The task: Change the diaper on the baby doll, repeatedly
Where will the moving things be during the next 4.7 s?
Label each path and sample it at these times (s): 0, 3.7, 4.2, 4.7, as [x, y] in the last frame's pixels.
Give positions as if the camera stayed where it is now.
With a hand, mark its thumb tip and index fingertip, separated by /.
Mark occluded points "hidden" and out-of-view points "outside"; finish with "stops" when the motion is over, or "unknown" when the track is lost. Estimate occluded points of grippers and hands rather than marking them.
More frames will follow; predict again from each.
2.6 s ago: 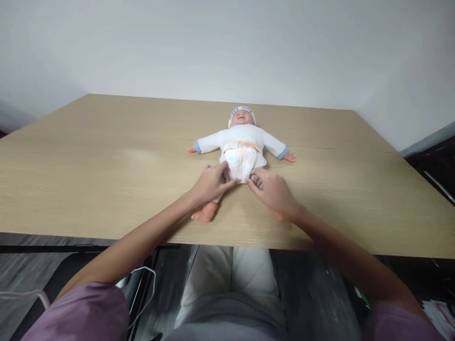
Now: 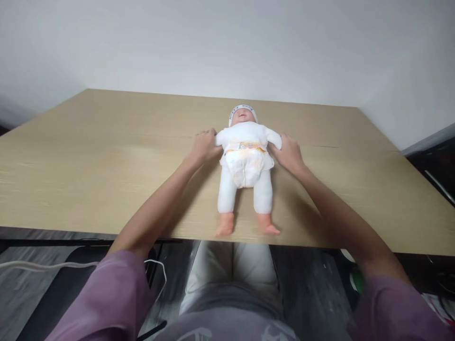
baby doll in white outfit: [245, 152] outside outside outside
white diaper with orange trim: [246, 166] [259, 270] [268, 330] [268, 330]
left hand: [224, 148]/[218, 140] outside outside outside
right hand: [269, 142]/[273, 142] [270, 264]/[270, 253] [274, 287]/[296, 255] [243, 317]/[243, 301]

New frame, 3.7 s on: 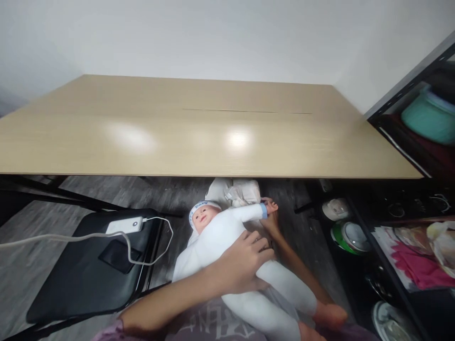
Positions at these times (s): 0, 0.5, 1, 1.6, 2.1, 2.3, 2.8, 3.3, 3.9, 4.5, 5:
baby doll in white outfit: [231, 254] [231, 254] [230, 262] [246, 237] [237, 163] [235, 147] [232, 120] [232, 103] [231, 99] stops
white diaper with orange trim: [244, 193] [243, 193] [243, 193] [243, 193] [243, 193] [243, 193] [243, 193] [243, 193] [243, 193] [248, 206] [249, 215]
left hand: [270, 289]/[269, 262] [267, 289]/[270, 261] [207, 265]/[214, 257] [200, 222]/[196, 203] [210, 151]/[205, 145] [208, 142]/[197, 139] [209, 115]/[199, 116] [208, 107]/[198, 99] [203, 106]/[193, 94] [235, 209]/[231, 210] [250, 212]/[247, 211]
right hand: [257, 209]/[257, 202] [259, 217]/[275, 191] [232, 223]/[232, 215] [272, 194]/[269, 180] [266, 152]/[275, 150] [262, 142]/[269, 141] [257, 119]/[262, 114] [259, 107]/[261, 101] [266, 116]/[272, 103] [261, 203]/[262, 206] [254, 206]/[255, 208]

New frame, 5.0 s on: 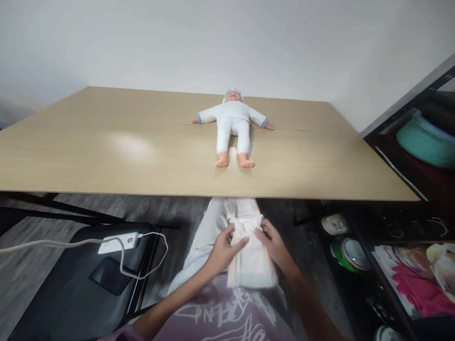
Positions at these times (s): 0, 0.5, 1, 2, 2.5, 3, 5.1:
baby doll in white outfit: [233, 118] [233, 118] [233, 118] [233, 118] [233, 118] [233, 118] [229, 107]
white diaper with orange trim: [249, 244] [234, 228] [234, 200] [231, 197] [232, 194] [232, 193] [228, 142]
left hand: [250, 235]/[246, 232] [232, 224]/[228, 223] [232, 209]/[229, 211] [219, 207]/[219, 202] [204, 185]/[203, 177] [192, 178]/[194, 176] [241, 108]/[242, 96]
right hand: [254, 229]/[254, 228] [245, 219]/[251, 215] [243, 208]/[249, 204] [222, 195]/[219, 175] [222, 196]/[220, 176] [222, 196]/[219, 177] [228, 133]/[227, 132]

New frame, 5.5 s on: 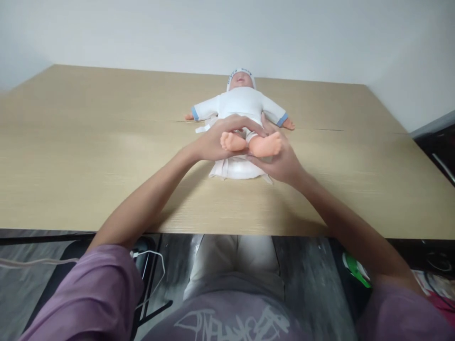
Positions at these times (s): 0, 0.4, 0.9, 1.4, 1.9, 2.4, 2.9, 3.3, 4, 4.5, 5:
baby doll in white outfit: [242, 114] [241, 117] [239, 116] [242, 137] stops
white diaper with orange trim: [238, 163] [238, 163] [238, 163] [239, 147] [241, 114] [242, 142] [243, 151] [244, 150] [240, 145] [234, 148] [236, 148]
left hand: [258, 154]/[262, 136] [219, 169]/[224, 154] [211, 164]/[225, 160] [227, 163]/[229, 159] [232, 88]/[230, 100] [225, 118]/[222, 125] [268, 141]/[262, 131] [266, 148]/[262, 130] [213, 143]/[208, 137] [205, 138]/[194, 148] [226, 112]/[226, 124]

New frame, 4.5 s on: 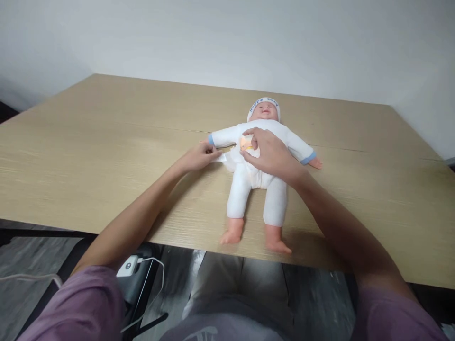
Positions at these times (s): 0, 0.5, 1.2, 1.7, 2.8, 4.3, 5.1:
left hand: [224, 151]/[212, 160] [249, 128]/[246, 139] [253, 192]/[245, 197] [258, 185]/[246, 186] [255, 183]/[246, 177] [257, 177]/[250, 175] [238, 147]/[230, 136]
right hand: [244, 152]/[242, 138] [250, 140]/[246, 129] [263, 199]/[261, 199] [264, 193]/[264, 186] [265, 189]/[270, 183] [275, 185]/[276, 184] [291, 145]/[292, 141]

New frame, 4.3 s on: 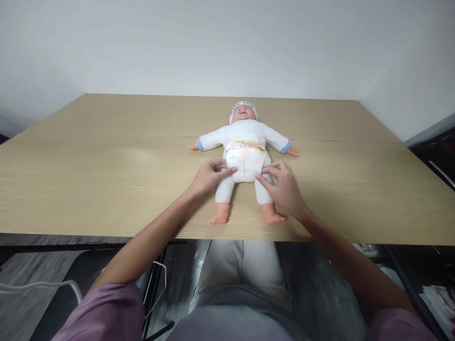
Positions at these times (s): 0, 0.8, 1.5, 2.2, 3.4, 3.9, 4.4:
baby doll in white outfit: [245, 150] [247, 151] outside outside outside outside outside
white diaper with orange trim: [246, 161] [250, 165] outside outside outside [303, 316] [281, 265]
left hand: [239, 169]/[236, 169] [224, 147]/[216, 138] outside outside outside outside outside
right hand: [257, 175]/[259, 175] [270, 141]/[271, 138] [283, 302]/[269, 287] [282, 316]/[280, 319] outside unknown

